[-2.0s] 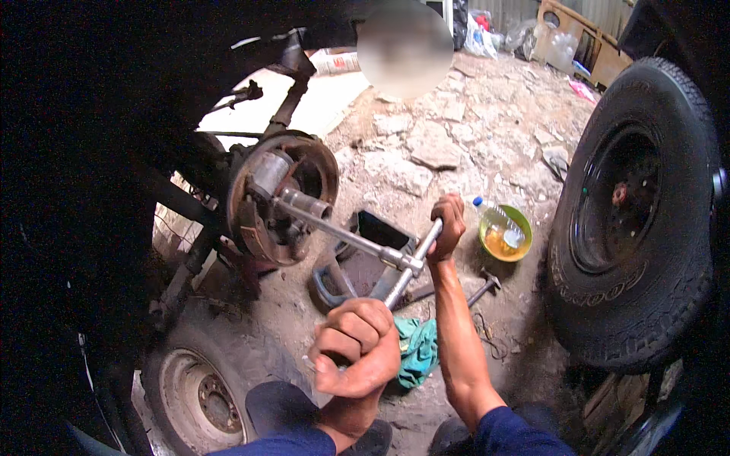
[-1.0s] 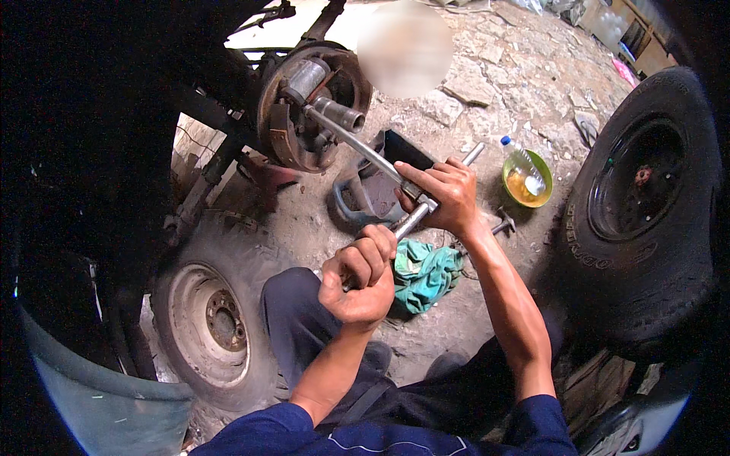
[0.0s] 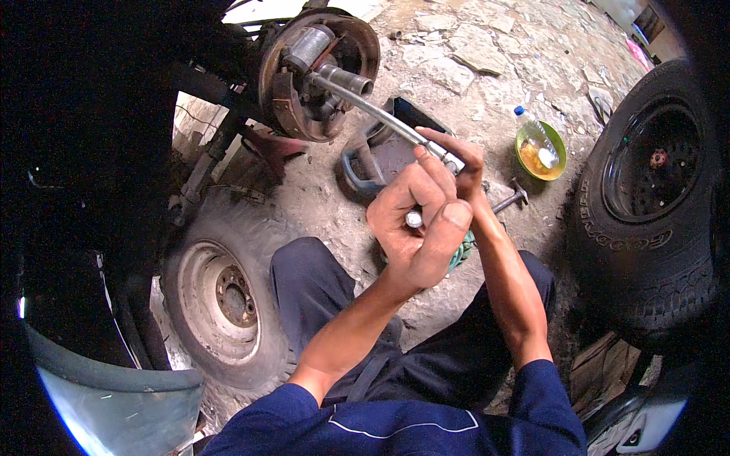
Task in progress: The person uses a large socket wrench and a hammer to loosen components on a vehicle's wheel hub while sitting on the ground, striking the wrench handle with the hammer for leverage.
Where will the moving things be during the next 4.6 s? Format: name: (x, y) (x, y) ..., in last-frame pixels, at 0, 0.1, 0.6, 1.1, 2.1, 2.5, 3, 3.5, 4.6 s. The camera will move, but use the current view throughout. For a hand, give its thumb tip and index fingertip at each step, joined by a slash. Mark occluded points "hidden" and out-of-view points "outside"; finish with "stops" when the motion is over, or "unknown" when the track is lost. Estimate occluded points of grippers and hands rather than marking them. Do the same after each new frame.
T-handle socket wrench: (424, 144) (425, 136) (386, 108) (432, 108) (449, 107) (453, 117) (460, 110) (465, 94) (469, 95)
metal claw hammer: (509, 201) (509, 201) (509, 201) (509, 201) (509, 201) (503, 201) (525, 210) (513, 233) (484, 210)
left hand: (452, 202)/(434, 215) (464, 184)/(445, 202) (499, 75)/(485, 126) (534, 48)/(517, 84) (476, 126)/(451, 124) (481, 144)/(460, 134) (482, 128)/(459, 123) (488, 108)/(463, 105) (488, 114)/(468, 95)
right hand: (417, 151)/(420, 131) (421, 149)/(421, 127) (426, 143)/(429, 132) (457, 132)/(445, 122) (447, 147)/(453, 127) (478, 204)/(503, 216) (506, 211)/(497, 214) (483, 242)/(463, 242) (460, 221)/(447, 229)

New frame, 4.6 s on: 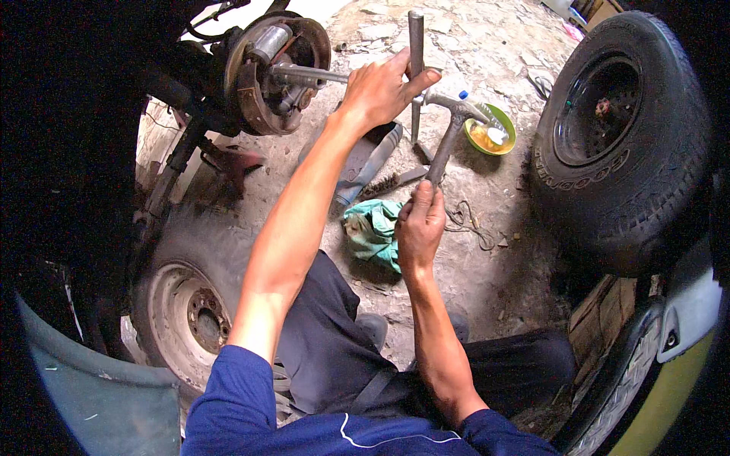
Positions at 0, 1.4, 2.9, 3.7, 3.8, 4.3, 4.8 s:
T-handle socket wrench: (416, 66) (380, 91) (357, 80) (371, 84) (366, 87) (418, 92) (413, 95)
metal claw hammer: (447, 144) (465, 229) stops
left hand: (435, 77)/(415, 69) (471, 17)/(447, 28) outside/(443, 13) outside/(446, 26) outside/(444, 25) outside outside
right hand: (425, 184)/(414, 196) (397, 107)/(405, 98) (420, 103)/(406, 126) (417, 113)/(395, 137) (415, 113)/(395, 142) (412, 107)/(397, 142) (411, 107)/(393, 145)

